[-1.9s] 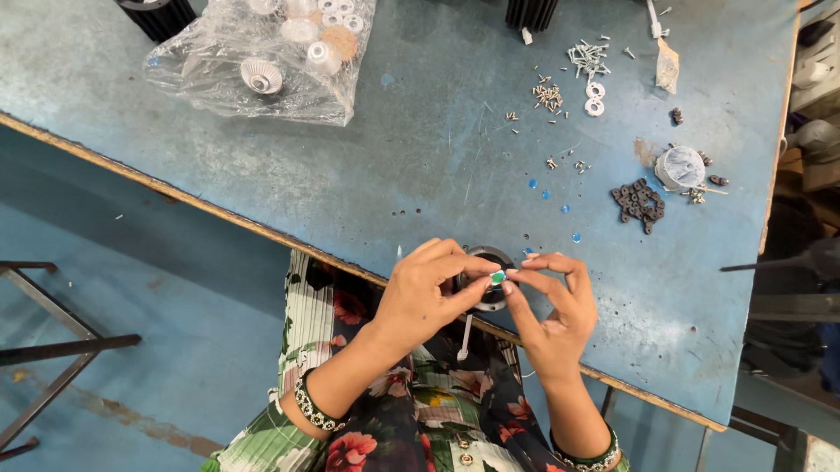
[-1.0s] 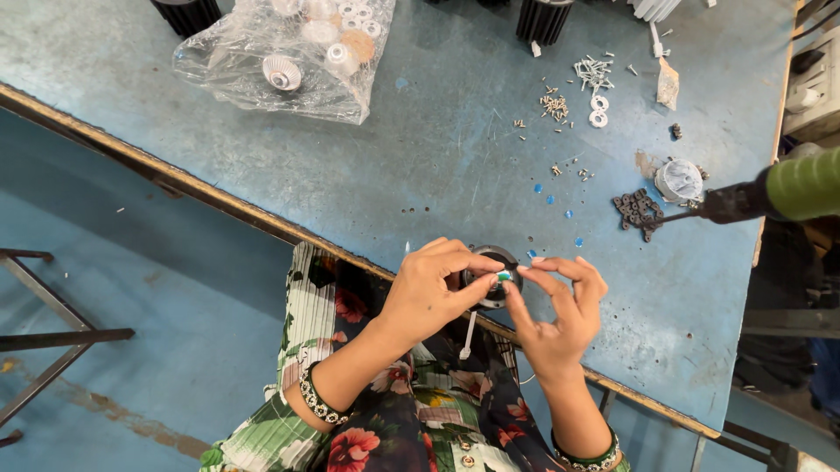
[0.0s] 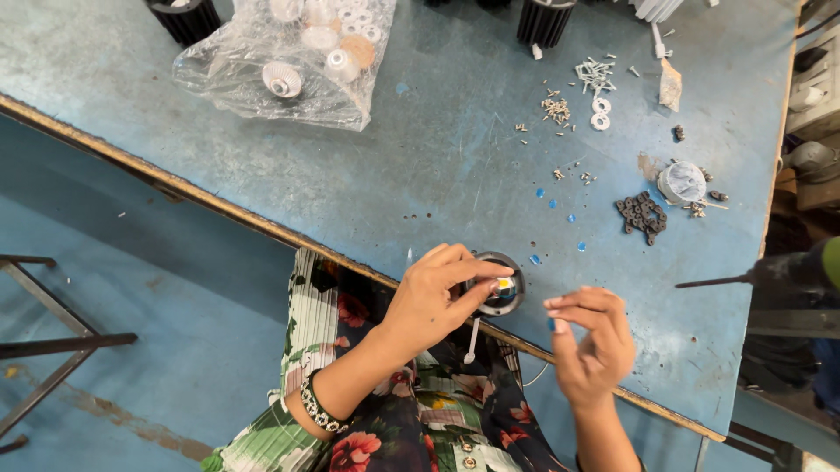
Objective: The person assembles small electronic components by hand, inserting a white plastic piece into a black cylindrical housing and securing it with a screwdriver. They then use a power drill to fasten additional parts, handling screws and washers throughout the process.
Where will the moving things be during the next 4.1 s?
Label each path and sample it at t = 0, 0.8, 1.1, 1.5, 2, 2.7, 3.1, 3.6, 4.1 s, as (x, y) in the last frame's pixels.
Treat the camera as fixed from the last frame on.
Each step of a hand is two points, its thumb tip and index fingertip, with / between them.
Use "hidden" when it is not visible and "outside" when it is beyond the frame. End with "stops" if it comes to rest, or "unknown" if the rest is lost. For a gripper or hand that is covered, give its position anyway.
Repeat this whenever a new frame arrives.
white plastic ring holder: (601, 106) (583, 105) (579, 105) (589, 110) (599, 100) (500, 201) (503, 204) (499, 214) (506, 214)
left hand: (493, 287)/(505, 270) (498, 283)/(508, 264) (503, 285)/(515, 267) (510, 287)/(519, 273) (505, 289)/(516, 275) (490, 290)/(505, 272) stops
right hand: (553, 315)/(556, 313) (589, 115)/(586, 99) (592, 117)/(590, 108) (596, 117)/(599, 116) (596, 116)/(607, 107) (496, 213)/(494, 183) (496, 214)/(498, 195) (492, 223)/(499, 202) (495, 210)/(501, 200)

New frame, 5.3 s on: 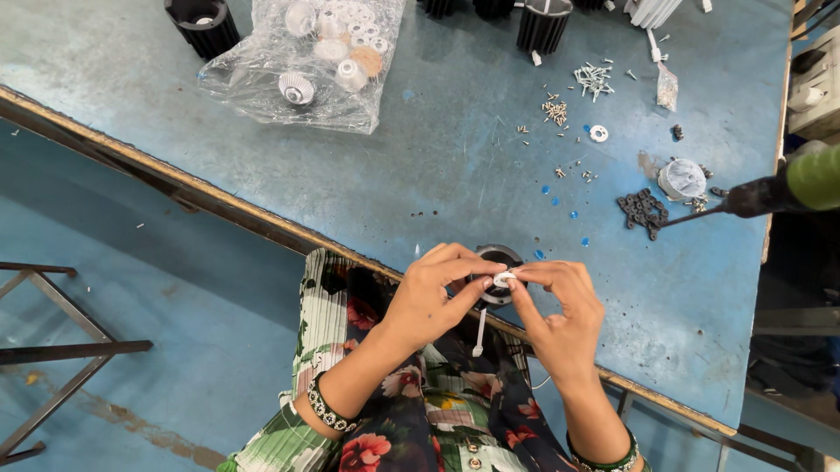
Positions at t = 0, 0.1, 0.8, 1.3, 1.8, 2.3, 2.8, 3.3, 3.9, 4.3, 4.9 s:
yellow and white LED chip: (501, 281) (502, 281) (503, 278) (498, 284) (497, 292) (499, 297) (499, 300) (499, 295) (503, 302) (500, 301) (503, 291)
white plastic ring holder: (504, 279) (505, 280) (504, 278) (499, 287) (496, 294) (499, 301) (499, 304) (500, 299) (505, 306) (501, 305) (503, 294)
left hand: (487, 281)/(500, 265) (488, 282)/(499, 265) (495, 289)/(498, 270) (490, 290)/(485, 276) (485, 297)/(484, 282) (484, 306)/(492, 289) (484, 307)/(492, 291) (489, 297)/(489, 278) (481, 307)/(490, 290) (483, 306)/(485, 290) (492, 294)/(488, 276)
right hand: (513, 282)/(520, 274) (513, 283)/(520, 274) (511, 281)/(520, 280) (508, 294)/(516, 282) (504, 300)/(513, 290) (506, 306)/(511, 297) (505, 308)/(510, 299) (503, 305)/(514, 304) (502, 311)/(513, 303) (501, 310)/(508, 303) (505, 300)/(516, 300)

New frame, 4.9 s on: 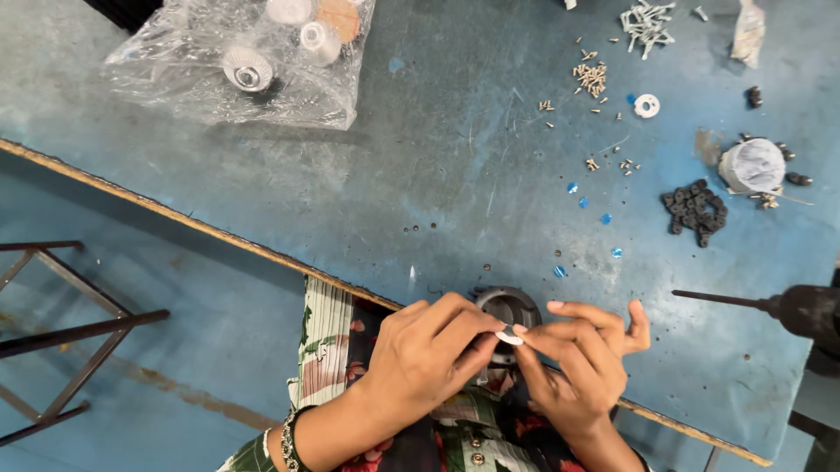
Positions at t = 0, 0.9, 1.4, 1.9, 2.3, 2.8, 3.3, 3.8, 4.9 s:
yellow and white LED chip: (509, 332) (515, 342) (512, 335) (502, 328) (491, 324) (490, 324) (492, 329) (501, 332) (505, 334)
white plastic ring holder: (509, 336) (516, 347) (512, 338) (502, 329) (490, 325) (489, 325) (492, 330) (501, 335) (504, 336)
thin paste applicator stick: (793, 199) hidden hidden hidden hidden (758, 182) (764, 179) outside (532, 354)
left hand: (496, 340)/(490, 324) (504, 352)/(499, 343) (497, 338)/(494, 328) (485, 332)/(484, 316) (477, 324)/(476, 309) (476, 324)/(473, 309) (478, 331)/(475, 315) (487, 334)/(482, 321) (489, 332)/(480, 323)
right hand: (513, 333)/(525, 338) (523, 345)/(533, 345) (615, 319)/(618, 319) (793, 190)/(813, 169) (786, 179)/(827, 160) (764, 172)/(767, 168) (790, 184)/(791, 181) outside (546, 349)/(558, 352)

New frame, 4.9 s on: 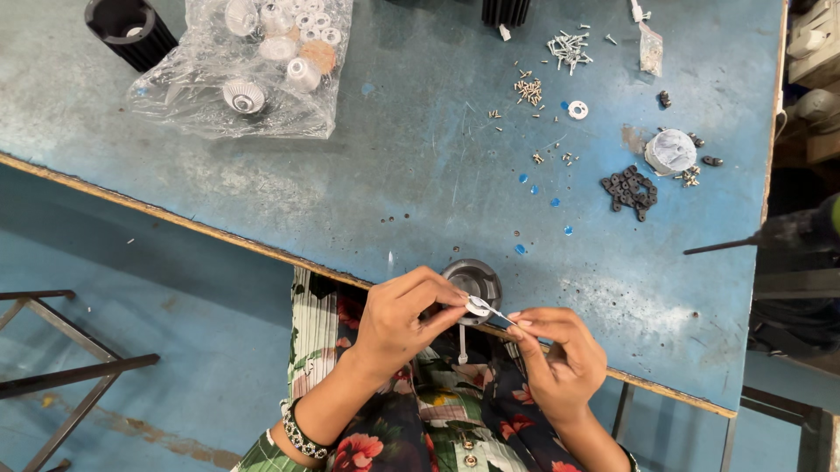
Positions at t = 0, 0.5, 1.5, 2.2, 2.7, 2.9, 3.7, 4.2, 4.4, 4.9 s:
yellow and white LED chip: (478, 305) (478, 306) (478, 309) (480, 312) (474, 309) (476, 307) (479, 295) (483, 296) (480, 293) (478, 287)
white plastic ring holder: (478, 307) (478, 307) (478, 310) (479, 313) (474, 311) (476, 308) (479, 295) (483, 296) (480, 293) (480, 288)
thin paste applicator stick: (500, 316) (500, 318) (509, 325) (515, 305) (647, 259) hidden hidden hidden hidden hidden
left hand: (465, 306)/(455, 296) (465, 308)/(456, 296) (467, 311)/(458, 299) (467, 314)/(457, 307) (460, 309)/(455, 298) (458, 307)/(455, 296) (463, 295)/(458, 286) (467, 298)/(466, 286) (467, 295)/(464, 283) (472, 285)/(467, 276)
right hand: (518, 325)/(528, 325) (519, 326)/(528, 327) (536, 324)/(546, 330) (546, 314)/(548, 307) (670, 275)/(670, 268) (751, 214)/(752, 214) (586, 292)/(589, 281) (452, 327)/(487, 251) (454, 327)/(500, 267) (455, 326)/(493, 284)

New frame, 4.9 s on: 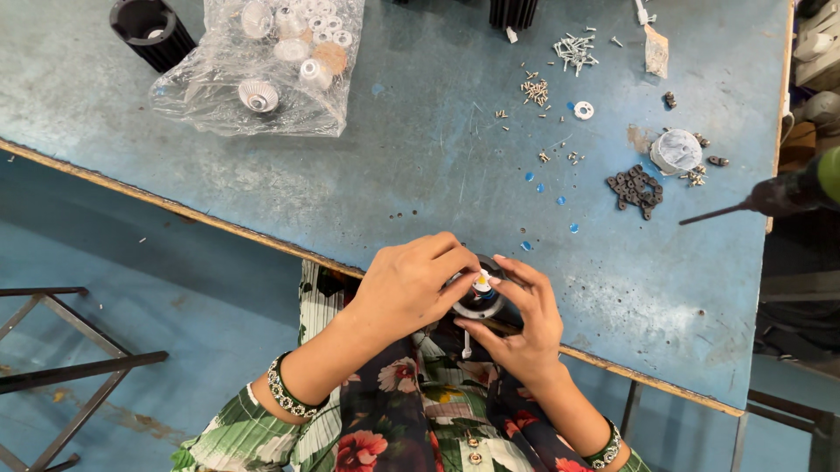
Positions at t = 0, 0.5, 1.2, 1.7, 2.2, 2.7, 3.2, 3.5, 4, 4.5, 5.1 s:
white plastic ring holder: (483, 281) (479, 285) (479, 286) (482, 282) hidden hidden hidden hidden (467, 306) (471, 297) (473, 288)
left hand: (475, 277)/(470, 268) (463, 330)/(474, 283) (456, 328)/(470, 289) (453, 329)/(479, 283) (452, 328)/(472, 290) (451, 340)/(463, 307) (447, 337)/(461, 306) (448, 336)/(463, 305) (450, 334)/(471, 296) (449, 335)/(460, 308) (455, 322)/(468, 297)
right hand: (458, 319)/(496, 277) (464, 318)/(492, 277) (475, 325)/(510, 286) (472, 356)/(472, 329) (462, 343)/(463, 332) (464, 341)/(469, 330) (463, 342)/(471, 335) (465, 342)/(475, 343) (466, 344)/(478, 344) (466, 349)/(471, 336) (518, 306)/(540, 256)

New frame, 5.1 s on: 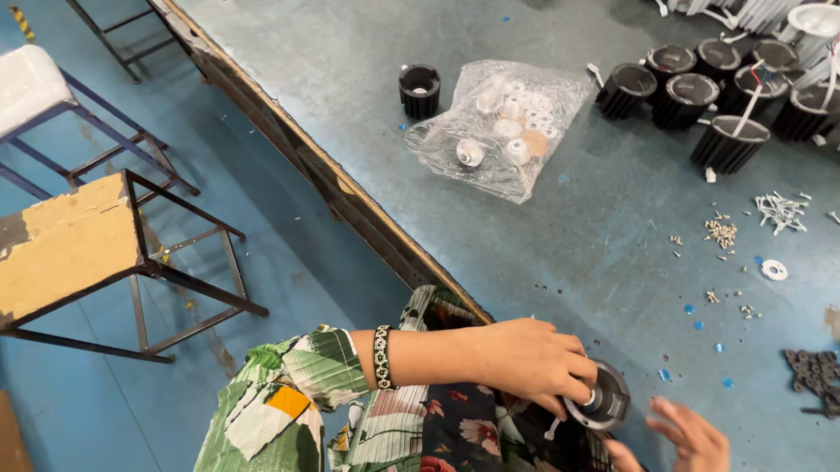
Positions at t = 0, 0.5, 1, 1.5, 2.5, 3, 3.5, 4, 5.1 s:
black cylindrical lamp housing: (597, 395) (602, 408) (586, 400) (583, 400) (578, 390) (577, 389) (576, 387) (577, 388) (584, 393)
white plastic ring holder: (591, 397) (590, 403) (579, 394) (581, 398) (578, 392) (575, 388) (576, 387) (577, 390) (584, 393)
small metal screw: hidden hidden hidden hidden hidden hidden (740, 370) (768, 343) (738, 375)
left hand: (560, 421)/(581, 403) (549, 414)/(580, 410) (542, 410)/(562, 400) (544, 410)/(566, 404) (534, 397)/(568, 396) (532, 405)/(569, 392) (535, 404)/(569, 391) (533, 406)/(568, 392) (540, 400)/(572, 397)
right hand: (616, 445)/(659, 405) (568, 433)/(612, 376) (571, 430)/(603, 364) (595, 442)/(650, 394) (735, 339)/(728, 329) outside (755, 375)/(760, 364) (788, 344)/(793, 339) outside

